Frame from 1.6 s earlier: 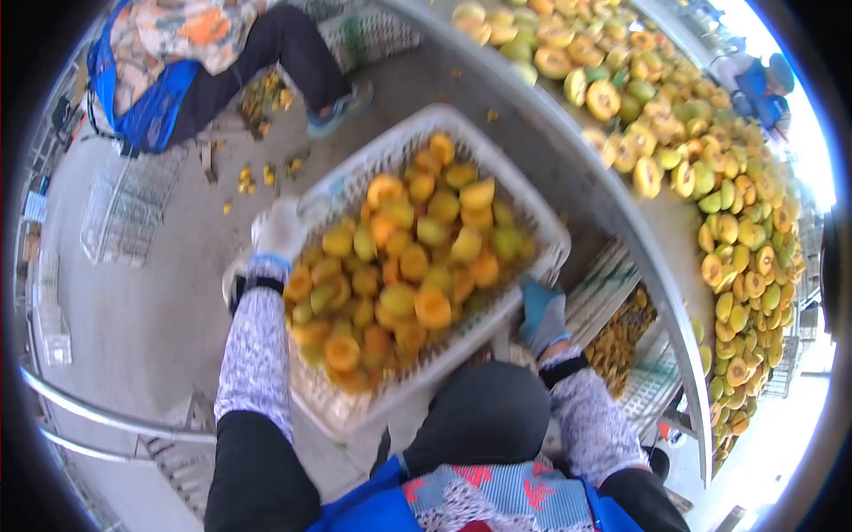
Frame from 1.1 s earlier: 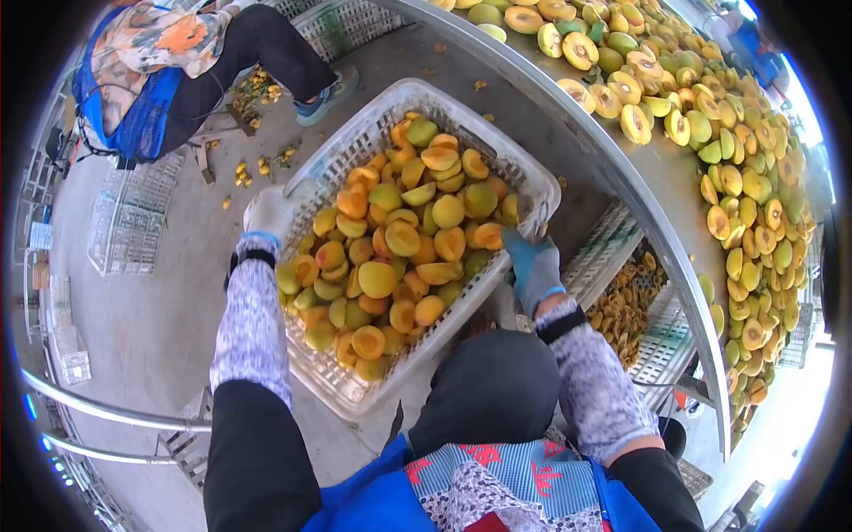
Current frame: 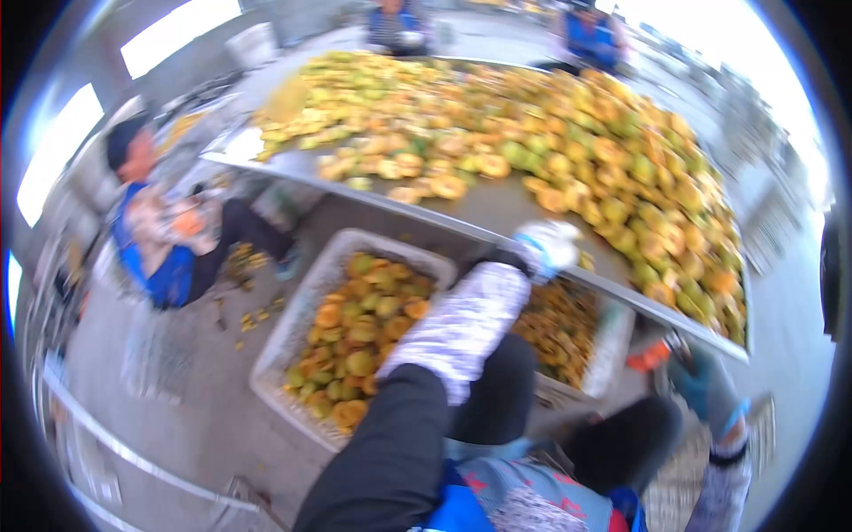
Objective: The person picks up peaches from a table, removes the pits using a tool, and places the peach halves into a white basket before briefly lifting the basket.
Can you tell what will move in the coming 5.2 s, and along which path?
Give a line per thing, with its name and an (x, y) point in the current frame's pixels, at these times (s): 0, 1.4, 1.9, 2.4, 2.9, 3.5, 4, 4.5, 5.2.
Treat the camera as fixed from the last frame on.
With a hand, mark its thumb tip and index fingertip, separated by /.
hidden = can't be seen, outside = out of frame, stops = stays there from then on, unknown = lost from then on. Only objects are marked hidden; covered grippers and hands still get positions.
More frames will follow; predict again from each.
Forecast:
metal loop pitting tool: hidden (616, 276) (601, 281) (606, 302) (606, 321) (647, 293) (651, 281) (634, 290) (618, 304)
yellow peach half: hidden (616, 249) (604, 264) (610, 279) (414, 262) hidden hidden hidden hidden
yellow peach half: hidden hidden hidden hidden (603, 264) (607, 262) (650, 281) (647, 278) (648, 288)
left hand: (572, 248)/(573, 237) (599, 228)/(620, 228) (593, 228)/(612, 242) (603, 237)/(619, 265) (436, 262)/(415, 263) (602, 255)/(600, 232) (629, 246)/(643, 248) (624, 244)/(643, 250) (632, 247)/(643, 272)
right hand: (673, 364)/(669, 366) (610, 284)/(611, 287) (598, 293)/(603, 289) (600, 298)/(591, 324) (604, 332)/(610, 334) (644, 299)/(643, 303) (650, 279)/(637, 277) (631, 296)/(627, 298) (614, 304)/(596, 317)

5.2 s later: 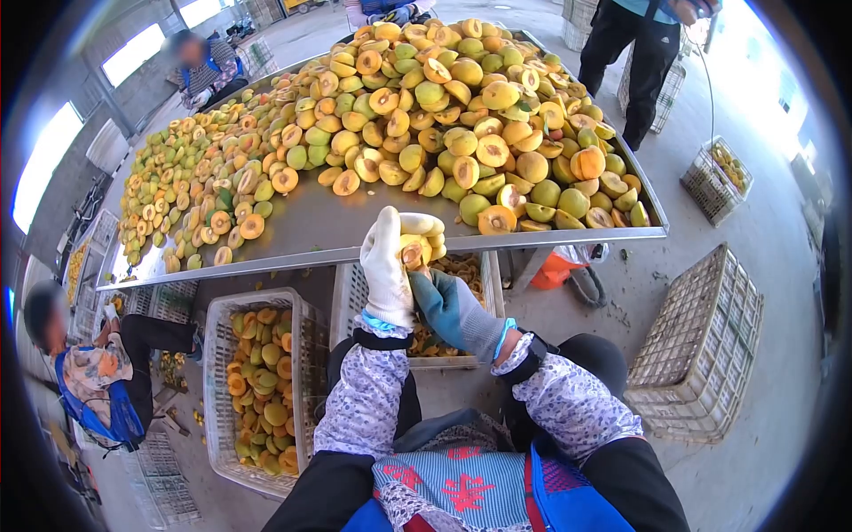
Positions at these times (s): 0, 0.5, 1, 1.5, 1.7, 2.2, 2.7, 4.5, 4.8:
metal loop pitting tool: (421, 270) (414, 269) (415, 288) (436, 297) (438, 290) (446, 218) (423, 243) (458, 256) (433, 230)
yellow peach half: (413, 251) (419, 257) (256, 282) hidden hidden hidden hidden hidden hidden
yellow peach half: hidden hidden hidden hidden hidden (439, 203) (407, 228) hidden hidden
yellow peach half: hidden hidden hidden hidden hidden hidden (433, 189) (434, 204) (408, 223)
left hand: (384, 209)/(423, 225) (419, 208)/(435, 248) (232, 255)/(248, 246) (414, 184)/(410, 161) (420, 195)/(423, 170) (428, 213)/(444, 200) (395, 206)/(417, 194) (441, 199)/(428, 190) (384, 198)/(406, 189)
right hand: (408, 276)/(406, 295) (416, 270)/(420, 317) (430, 308)/(436, 292) (435, 311)/(449, 302) (440, 306)/(453, 297) (430, 220)/(425, 218) (415, 257)/(421, 258) (453, 265)/(463, 264) (427, 247)/(419, 260)

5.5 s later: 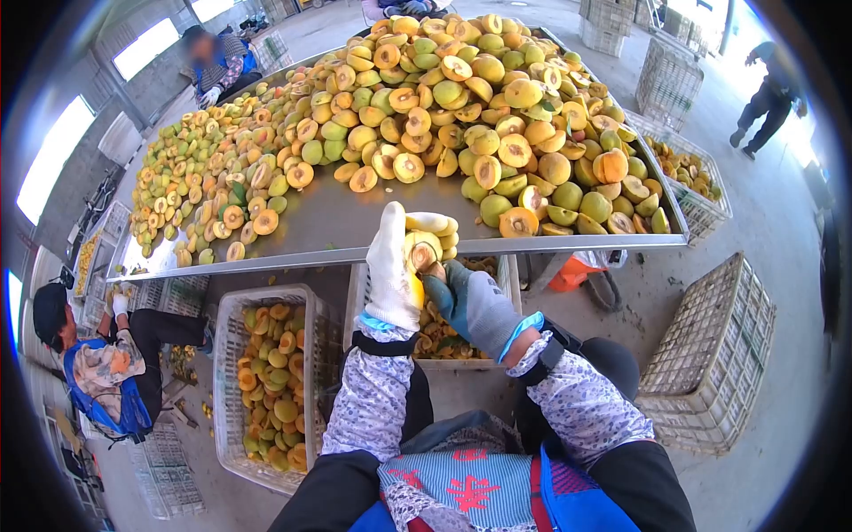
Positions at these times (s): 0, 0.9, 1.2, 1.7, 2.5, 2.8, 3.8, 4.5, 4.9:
metal loop pitting tool: (431, 267) (420, 290) (412, 281) (429, 287) (425, 245) (419, 251) (428, 296) (400, 303) (433, 317)
yellow peach half: (422, 249) (425, 274) (389, 252) hidden hidden hidden hidden hidden hidden
yellow peach half: (363, 178) (363, 178) (363, 178) (363, 178) (401, 228) (402, 233) (328, 248) (369, 307) hidden
left hand: (386, 209)/(432, 218) (423, 227)/(445, 263) (348, 215)/(377, 218) (334, 177)/(323, 175) (370, 197)/(408, 192) (364, 205)/(408, 199) (298, 220)/(327, 211) (355, 283)/(370, 280) (373, 191)/(361, 180)
right hand: (426, 281)/(433, 278) (424, 293)/(434, 335) (415, 292)/(424, 320) (428, 299)/(440, 296) (422, 259)/(427, 262) (416, 264)/(425, 269) (420, 304)/(432, 307) (406, 318)/(406, 307) (442, 329)/(445, 320)

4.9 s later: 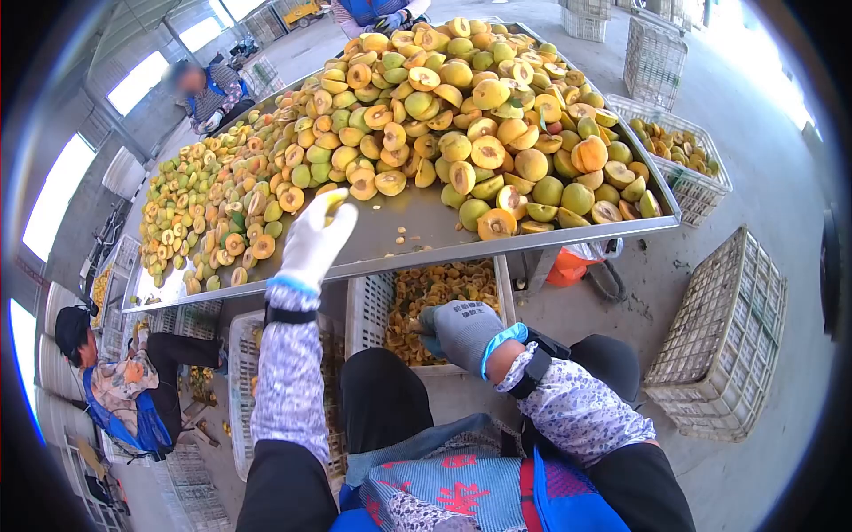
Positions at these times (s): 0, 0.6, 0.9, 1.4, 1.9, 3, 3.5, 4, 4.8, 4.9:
metal loop pitting tool: (415, 325) (420, 289) (419, 247) (409, 261) (410, 278) (409, 282) (418, 273) (408, 284) (382, 286) (384, 291)
yellow peach half: (390, 182) (405, 195) (397, 227) (395, 249) (396, 262) (394, 265) (402, 257) (404, 267) (385, 275) (380, 271)
left hand: (347, 211)/(337, 201) (414, 199)/(408, 187) (363, 201)/(388, 197) (359, 230)/(387, 216) (366, 232)/(395, 232) (369, 236)/(405, 233) (370, 228)/(407, 221) (381, 229)/(419, 244) (361, 230)/(390, 253) (347, 230)/(370, 243)
right hand: (424, 335)/(429, 326) (422, 303)/(430, 294) (414, 266)/(422, 264) (405, 276)/(412, 270) (401, 293)/(401, 285) (407, 298)/(416, 283) (409, 286)/(416, 284) (405, 290)/(407, 319) (385, 297)/(392, 335) (384, 303)/(390, 325)

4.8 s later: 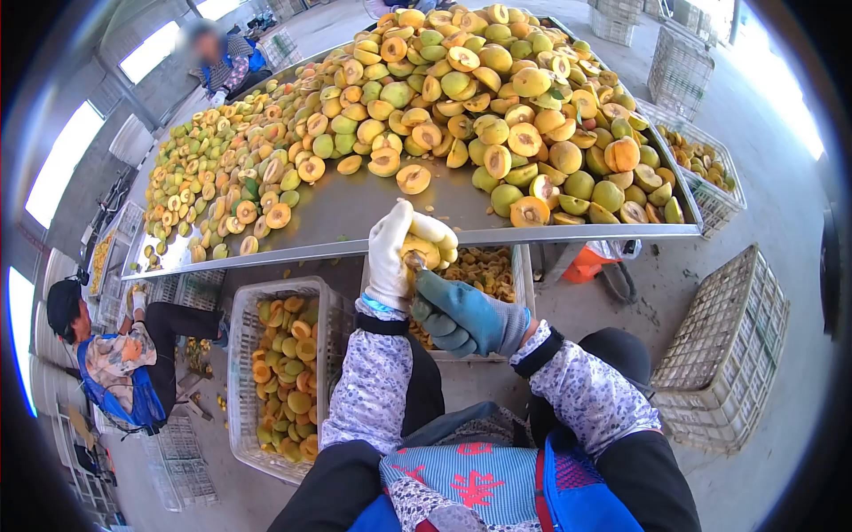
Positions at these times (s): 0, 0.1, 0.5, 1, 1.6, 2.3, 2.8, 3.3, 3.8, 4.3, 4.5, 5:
metal loop pitting tool: (417, 265) (416, 270) (451, 256) (463, 226) (439, 238) (433, 261) (441, 287) (464, 249) (490, 209) (450, 234) (447, 239) (436, 259)
yellow peach half: (419, 253) (413, 249) (270, 256) hidden hidden hidden hidden hidden hidden hidden hidden hidden
yellow peach half: (414, 178) (414, 178) (414, 178) (434, 183) (423, 221) (427, 240) (343, 240) hidden hidden hidden hidden hidden
yellow peach half: hidden hidden hidden hidden hidden hidden hidden (499, 155) (439, 184) (429, 217) (429, 228) (427, 240)
left hand: (399, 204)/(428, 230) (382, 203)/(406, 218) (292, 234)/(290, 240) (436, 184)/(424, 173) (391, 197)/(425, 189) (409, 204)/(435, 222) (320, 210)/(337, 210) (513, 161)/(484, 136) (417, 174)/(440, 155) (398, 192)/(436, 182) (396, 198)/(431, 194) (401, 202)/(431, 213)
right hand: (419, 277)/(423, 317) (417, 282)/(418, 307) (449, 273)/(461, 274) (458, 243)/(468, 244) (432, 251)/(444, 251) (422, 262)/(428, 296) (437, 300)/(451, 304) (452, 303)/(468, 301) (477, 226)/(476, 231) (448, 246)/(453, 245) (436, 251)/(437, 248) (425, 270)/(422, 277)

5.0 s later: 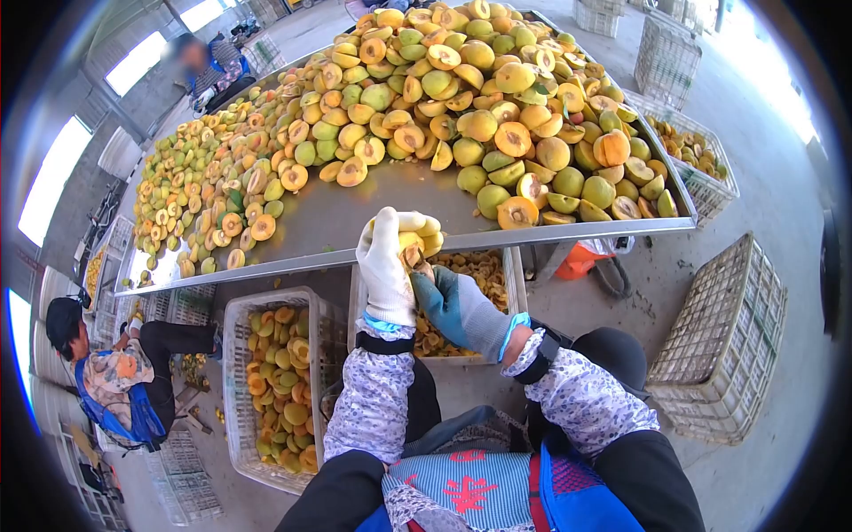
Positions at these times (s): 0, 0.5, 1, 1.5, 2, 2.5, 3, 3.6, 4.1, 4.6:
metal loop pitting tool: (422, 267) (407, 272) hidden hidden hidden hidden (438, 234) (428, 250) (419, 265) (403, 270)
yellow peach half: (410, 249) (407, 259) (313, 264) hidden hidden hidden hidden hidden hidden hidden
yellow peach half: hidden hidden hidden hidden hidden (401, 156) (400, 210) (415, 232) (410, 246) (405, 249)
left hand: (382, 211)/(413, 220) (392, 211)/(420, 237) (286, 236)/(309, 236) (464, 194)/(474, 170) (456, 209)/(445, 182) (419, 156)/(410, 135) (362, 187)/(407, 172) (373, 202)/(420, 200) (405, 197)/(437, 216) (402, 201)/(434, 216)
right hand: (411, 279)/(408, 286) (412, 278)/(419, 324) (435, 314)/(450, 313) (437, 308)/(454, 305) (438, 328)/(456, 322) (438, 320)/(454, 314) (434, 251)/(440, 253) (419, 263)/(416, 273) (418, 272)/(425, 312) (408, 268)/(422, 311)

